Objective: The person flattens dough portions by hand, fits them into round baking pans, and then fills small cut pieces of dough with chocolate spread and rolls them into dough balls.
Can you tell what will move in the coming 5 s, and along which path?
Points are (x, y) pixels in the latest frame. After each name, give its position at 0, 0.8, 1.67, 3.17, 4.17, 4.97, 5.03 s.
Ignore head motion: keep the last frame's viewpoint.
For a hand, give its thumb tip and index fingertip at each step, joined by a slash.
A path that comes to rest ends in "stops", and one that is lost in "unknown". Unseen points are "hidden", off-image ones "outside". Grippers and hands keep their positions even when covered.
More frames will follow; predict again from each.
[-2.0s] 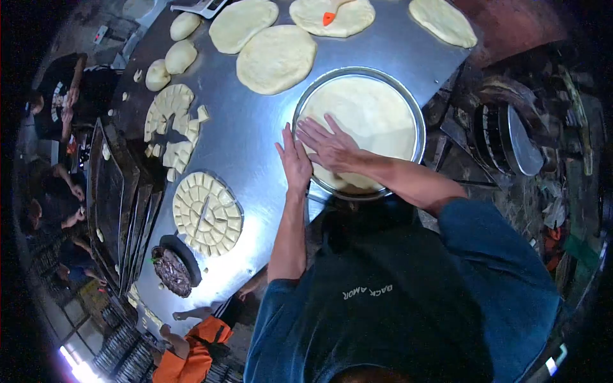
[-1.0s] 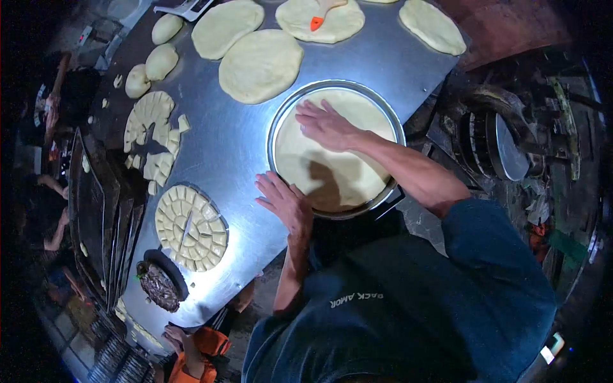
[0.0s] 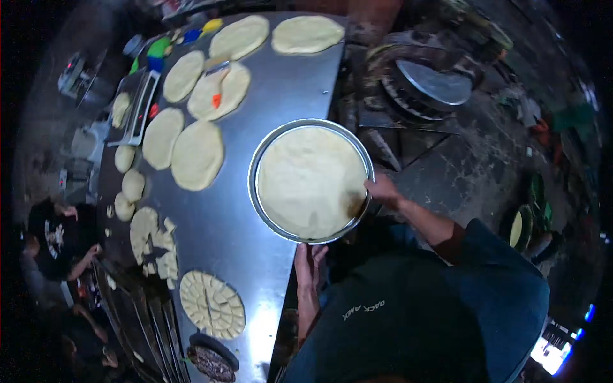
round metal pan lined with dough: (311, 181) (425, 125) hidden hidden hidden hidden hidden
large dough portion: (133, 185) (133, 185) (133, 185) (133, 185) (261, 218) (258, 208) (250, 198)
left hand: (301, 243)/(308, 233) (420, 126)/(399, 114) outside (222, 258)/(209, 254) (253, 245)/(230, 233) (214, 235)/(208, 232) (204, 241)/(197, 236)
right hand: (366, 181)/(365, 184) (453, 150)/(445, 154) (384, 174)/(379, 172) (233, 215)/(230, 203) (240, 243)/(221, 231) (225, 223)/(228, 210) (220, 224)/(218, 210)

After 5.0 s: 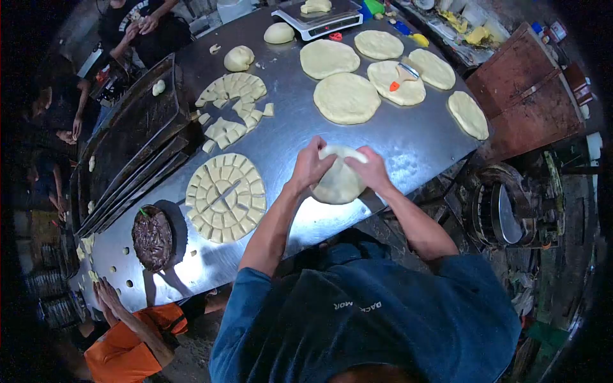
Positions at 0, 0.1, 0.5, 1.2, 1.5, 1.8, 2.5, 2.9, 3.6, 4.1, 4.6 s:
large dough portion: (338, 175) (343, 163) (340, 170) (336, 176) (333, 171) (342, 171) (341, 164) (337, 166) (343, 168) (346, 163) (342, 169)
left hand: (334, 156)/(326, 150) (335, 152)/(327, 142) (352, 198)/(352, 184) (354, 214)/(358, 196) (333, 192)/(327, 178) (330, 153)/(321, 146) (361, 208)/(360, 182) (360, 209)/(360, 184) (323, 147)/(313, 147) (333, 191)/(334, 184) (362, 216)/(364, 192)
right hand: (348, 158)/(354, 154) (354, 155)/(360, 147) (339, 158)/(348, 162) (308, 163)/(317, 164) (332, 123)/(337, 131) (352, 148)/(359, 146) (328, 137)/(337, 140) (310, 146)/(316, 149) (358, 144)/(367, 143) (375, 170)/(379, 173) (325, 138)/(333, 144)

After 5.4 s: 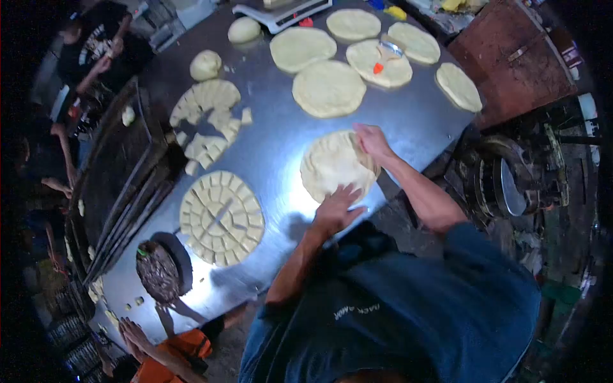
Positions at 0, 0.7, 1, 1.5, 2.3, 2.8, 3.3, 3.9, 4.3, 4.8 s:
large dough portion: (339, 168) (377, 126) (371, 152) (370, 152) (373, 154) (404, 126) (387, 143) (391, 143) (399, 142) (437, 106)
left hand: (359, 209)/(355, 186) (357, 154)/(357, 149) (385, 195)/(384, 173) (387, 207)/(387, 182) (360, 128)/(349, 124) (380, 144)/(385, 133) (404, 190)/(406, 168) (401, 176)/(401, 160) (386, 113)/(377, 109) (425, 122)/(425, 117)
right hand: (355, 128)/(358, 142) (407, 152)/(409, 144) (369, 124)/(374, 129) (340, 134)/(345, 136) (386, 121)/(393, 125) (440, 141)/(439, 136) (375, 127)/(377, 105) (408, 142)/(405, 133) (426, 121)/(429, 119) (462, 115)/(460, 115)

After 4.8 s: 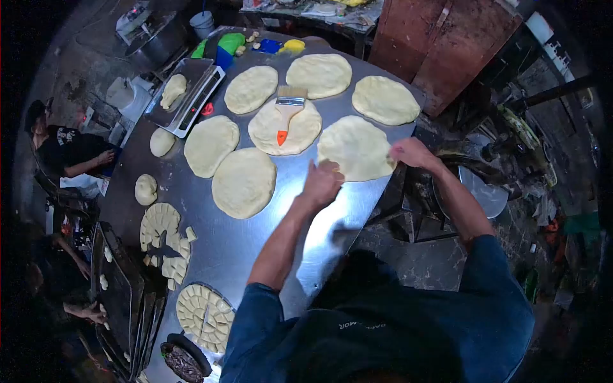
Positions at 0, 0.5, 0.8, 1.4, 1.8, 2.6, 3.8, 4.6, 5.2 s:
small cut dough piece: hidden hidden hidden hidden hidden (189, 342) (218, 362) (201, 369) (190, 369)
left hand: (343, 181)/(344, 173) (371, 195)/(368, 171) (357, 194)/(350, 166) (317, 272)/(317, 261) (287, 316)/(285, 308) (192, 340)/(190, 337) (220, 364)/(216, 358) (215, 373)/(204, 370) outside
right hand: (388, 147)/(387, 146) (349, 134)/(347, 118) (367, 148)/(362, 131) (339, 143)/(336, 142) (324, 161)/(322, 141) (280, 340)/(275, 334) (221, 362)/(218, 357) (195, 371)/(191, 362) (190, 368)/(187, 370)

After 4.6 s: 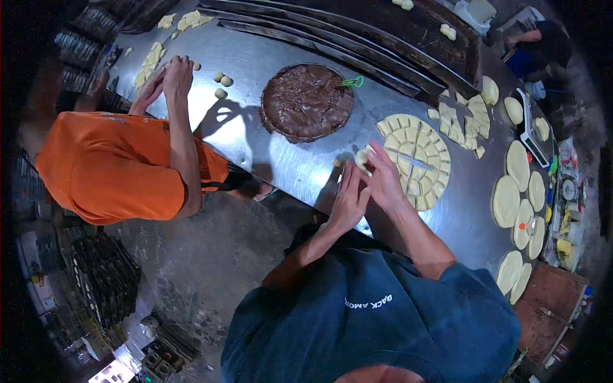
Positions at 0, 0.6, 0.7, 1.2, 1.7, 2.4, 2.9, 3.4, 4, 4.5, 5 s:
small cut dough piece: (363, 159) (324, 123) (314, 119) (320, 156) (409, 191) (395, 196) (385, 181) (428, 222) (450, 235) (452, 226) (455, 218)
small cut dough piece: hidden hidden hidden hidden hidden hidden (368, 172) (368, 172) (361, 172) (346, 173) (334, 193)
left hand: (367, 187)/(360, 164) (304, 191)/(305, 180) (301, 189)/(302, 178) (311, 167)/(319, 159) (394, 197)/(396, 189) (386, 198)/(388, 186) (380, 186)/(386, 174) (425, 222)/(427, 211) (387, 187)/(387, 180) (370, 190)/(366, 184) (355, 200)/(351, 195)
right hand: (370, 154)/(368, 142) (331, 126)/(316, 116) (328, 128)/(312, 119) (327, 150)/(314, 141) (414, 203)/(422, 183) (406, 204)/(406, 197) (391, 188)/(392, 181) (433, 232)/(437, 225) (452, 244)/(450, 241) (439, 227)/(438, 225) (456, 224)/(456, 225)

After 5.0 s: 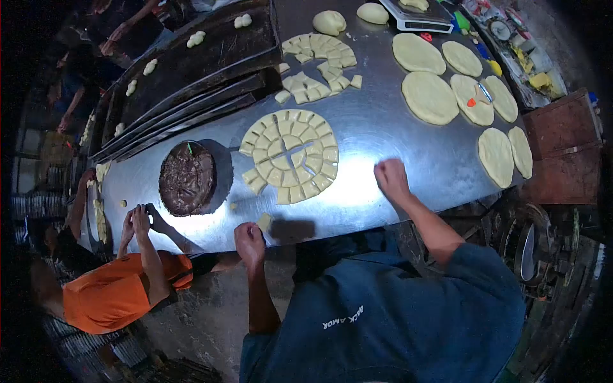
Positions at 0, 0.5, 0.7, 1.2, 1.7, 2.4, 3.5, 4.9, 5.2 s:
small cut dough piece: (262, 223) (271, 232) (260, 232) (310, 200) (265, 194) (220, 185) hidden (278, 216) (260, 208)
left hand: (256, 225)/(253, 223) (269, 228)/(266, 225) (252, 227)/(257, 224) (294, 210)/(291, 201) (249, 220)/(246, 210) (210, 245)/(210, 238) (228, 262)/(229, 255) (252, 220)/(247, 211) (233, 216)/(233, 205)
right hand: (374, 168)/(375, 169) (357, 166)/(361, 152) (361, 175)/(365, 158) (306, 208)/(301, 201) (239, 201)/(238, 187) (201, 196)/(189, 196) (199, 205)/(184, 206) (259, 222)/(256, 214) (233, 211)/(232, 207)

